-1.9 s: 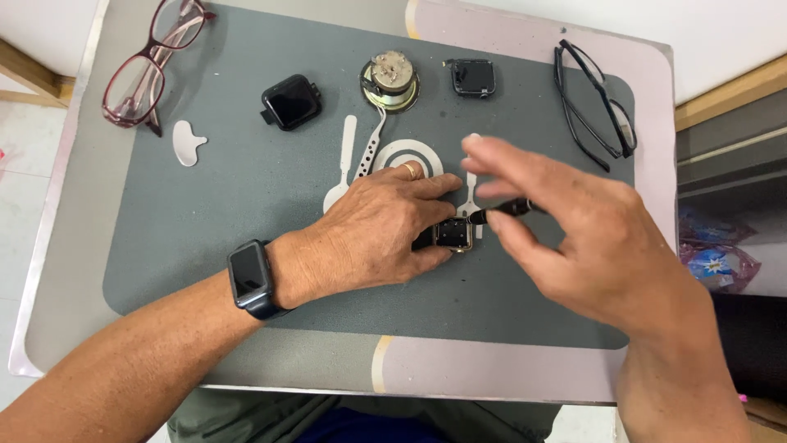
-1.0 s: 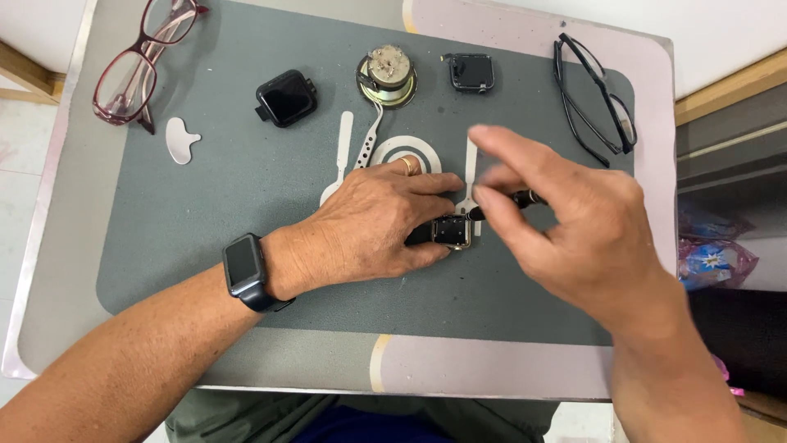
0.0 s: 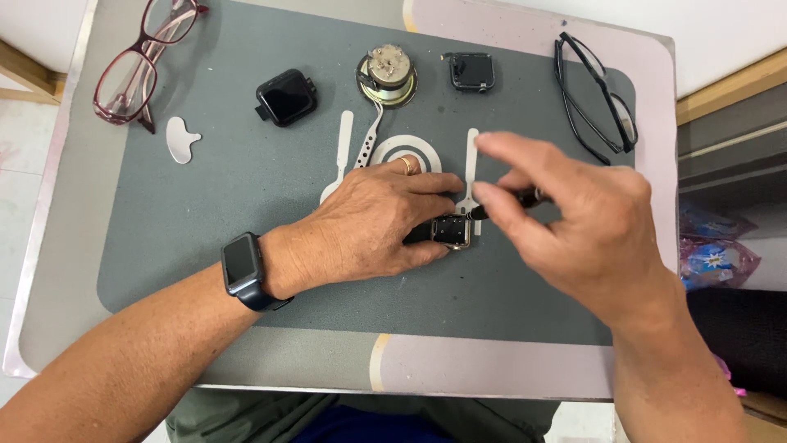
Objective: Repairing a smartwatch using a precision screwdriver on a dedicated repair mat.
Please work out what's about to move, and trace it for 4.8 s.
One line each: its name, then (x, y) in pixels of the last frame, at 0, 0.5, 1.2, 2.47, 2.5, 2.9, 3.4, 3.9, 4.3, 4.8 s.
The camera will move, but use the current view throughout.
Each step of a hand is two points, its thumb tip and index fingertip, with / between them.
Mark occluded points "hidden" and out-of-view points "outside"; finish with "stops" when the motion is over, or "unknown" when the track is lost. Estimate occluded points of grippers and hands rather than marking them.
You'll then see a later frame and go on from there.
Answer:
black precision screwdriver: (518, 199) (511, 206) (517, 208) (496, 184) (496, 181) (491, 181) (508, 196) (519, 198) (520, 198) (511, 202)
right hand: (479, 193)/(477, 149) (506, 199)/(476, 144) (503, 197)/(511, 198) (477, 195)/(464, 179) (475, 184)/(483, 184) (456, 186)/(465, 180) (484, 194)/(447, 143) (484, 182)/(483, 146) (483, 189)/(474, 152) (494, 202)/(469, 138)

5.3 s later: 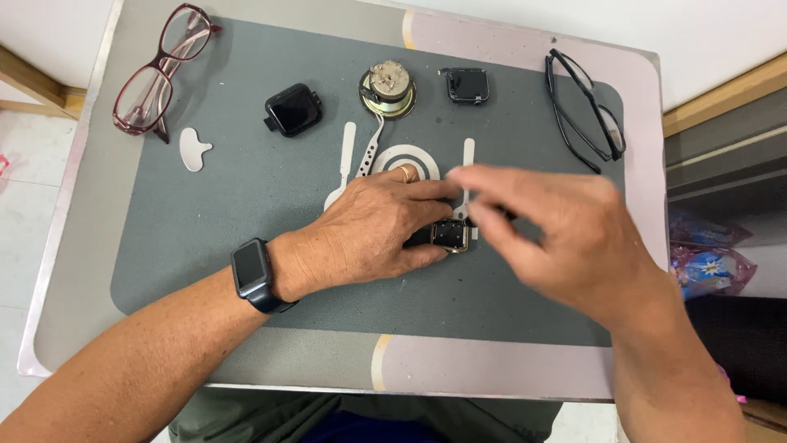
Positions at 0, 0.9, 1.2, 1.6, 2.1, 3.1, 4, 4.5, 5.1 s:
right hand: (485, 210)/(453, 172) (487, 191)/(477, 147) (486, 192)/(473, 152) (497, 202)/(469, 153) (484, 194)/(472, 162) (481, 202)/(465, 171) (496, 195)/(470, 149) (493, 197)/(479, 151) (500, 206)/(468, 155)

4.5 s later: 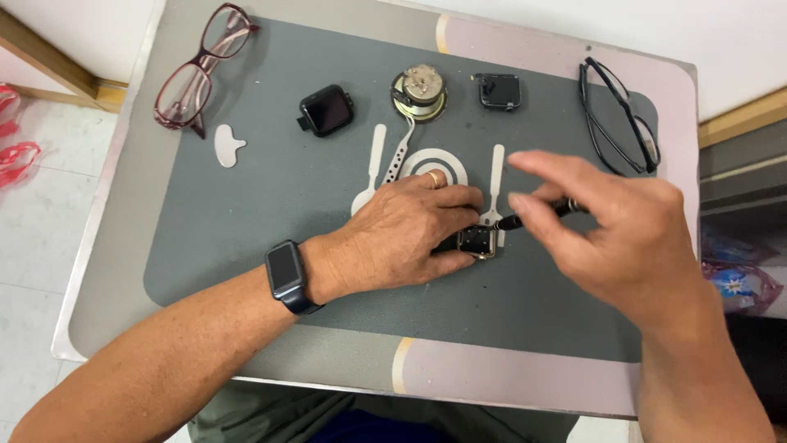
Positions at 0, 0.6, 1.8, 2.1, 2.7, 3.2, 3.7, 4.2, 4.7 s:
left hand: (471, 261)/(472, 222) (469, 260)/(458, 233) (469, 260)/(464, 226) stops
right hand: (527, 205)/(516, 158) (533, 215)/(505, 162) (514, 198)/(516, 163) (530, 213)/(505, 170) (531, 203)/(507, 160) (530, 214)/(502, 174) (519, 196)/(517, 158) (533, 212)/(504, 160) (522, 192)/(520, 162)

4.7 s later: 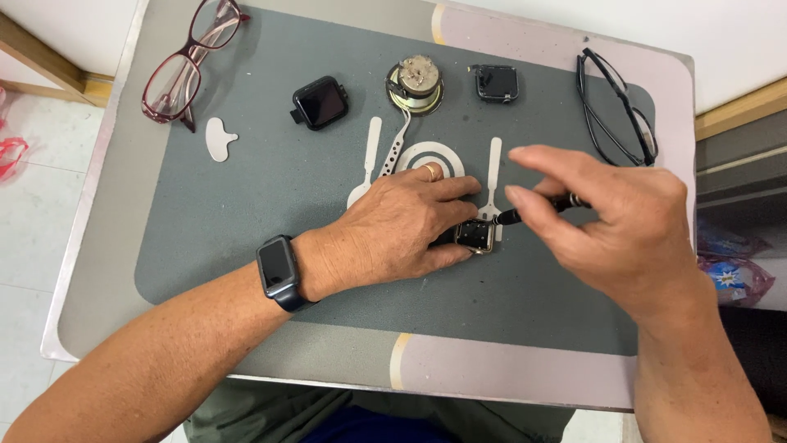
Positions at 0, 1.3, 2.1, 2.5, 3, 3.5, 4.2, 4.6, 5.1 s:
black precision screwdriver: (546, 207) (523, 193) (523, 212) (530, 212) (535, 212) (533, 212) (536, 207) stops
right hand: (520, 187)/(518, 156) (489, 192)/(481, 155) (490, 206)/(461, 158) (517, 218)/(504, 145) (516, 210)/(509, 167) (521, 222)/(506, 157) (524, 194)/(509, 154) (518, 177)/(521, 140) (525, 191)/(521, 142)

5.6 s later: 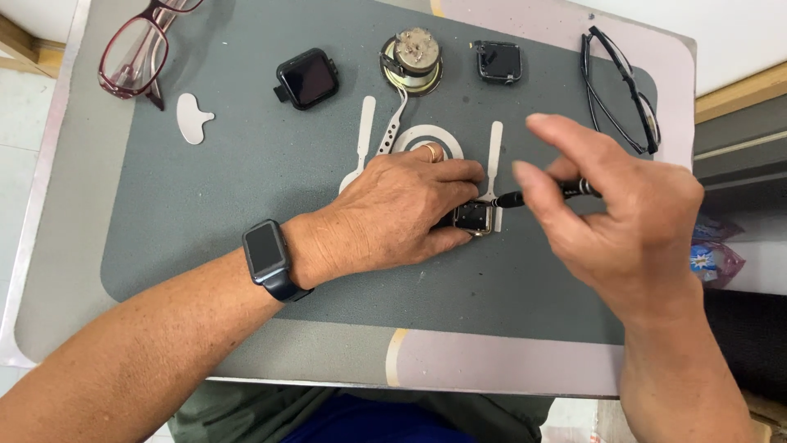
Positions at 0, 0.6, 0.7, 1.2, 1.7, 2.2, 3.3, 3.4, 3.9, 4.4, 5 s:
right hand: (523, 163)/(533, 125) (531, 185)/(518, 138) (525, 164)/(528, 129) (541, 180)/(524, 126) (534, 177)/(521, 141) (542, 172)/(524, 133) (532, 189)/(523, 137) (531, 177)/(525, 145) (533, 167)/(532, 134) (534, 191)/(510, 156) (535, 186)/(517, 140)

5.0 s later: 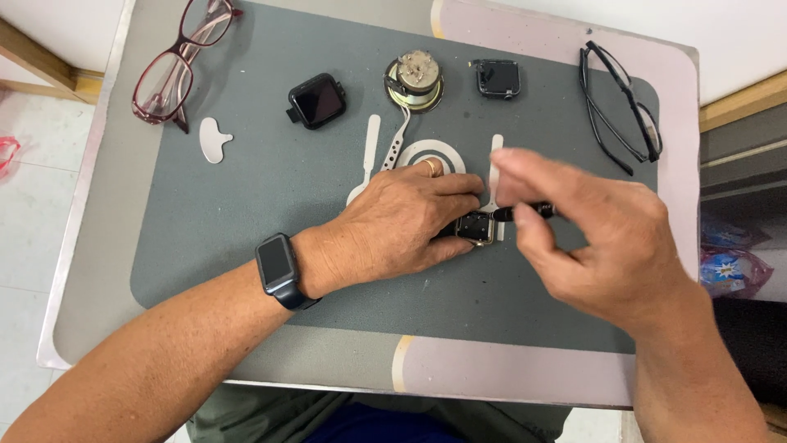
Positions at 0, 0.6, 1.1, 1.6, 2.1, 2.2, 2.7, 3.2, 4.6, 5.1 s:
right hand: (531, 196)/(509, 153) (532, 184)/(514, 144) (525, 181)/(511, 161) (536, 187)/(515, 146) (526, 183)/(510, 161) (524, 182)/(517, 151) (525, 190)/(510, 158) (527, 185)/(514, 145) (523, 180)/(513, 151) (529, 185)/(513, 141)

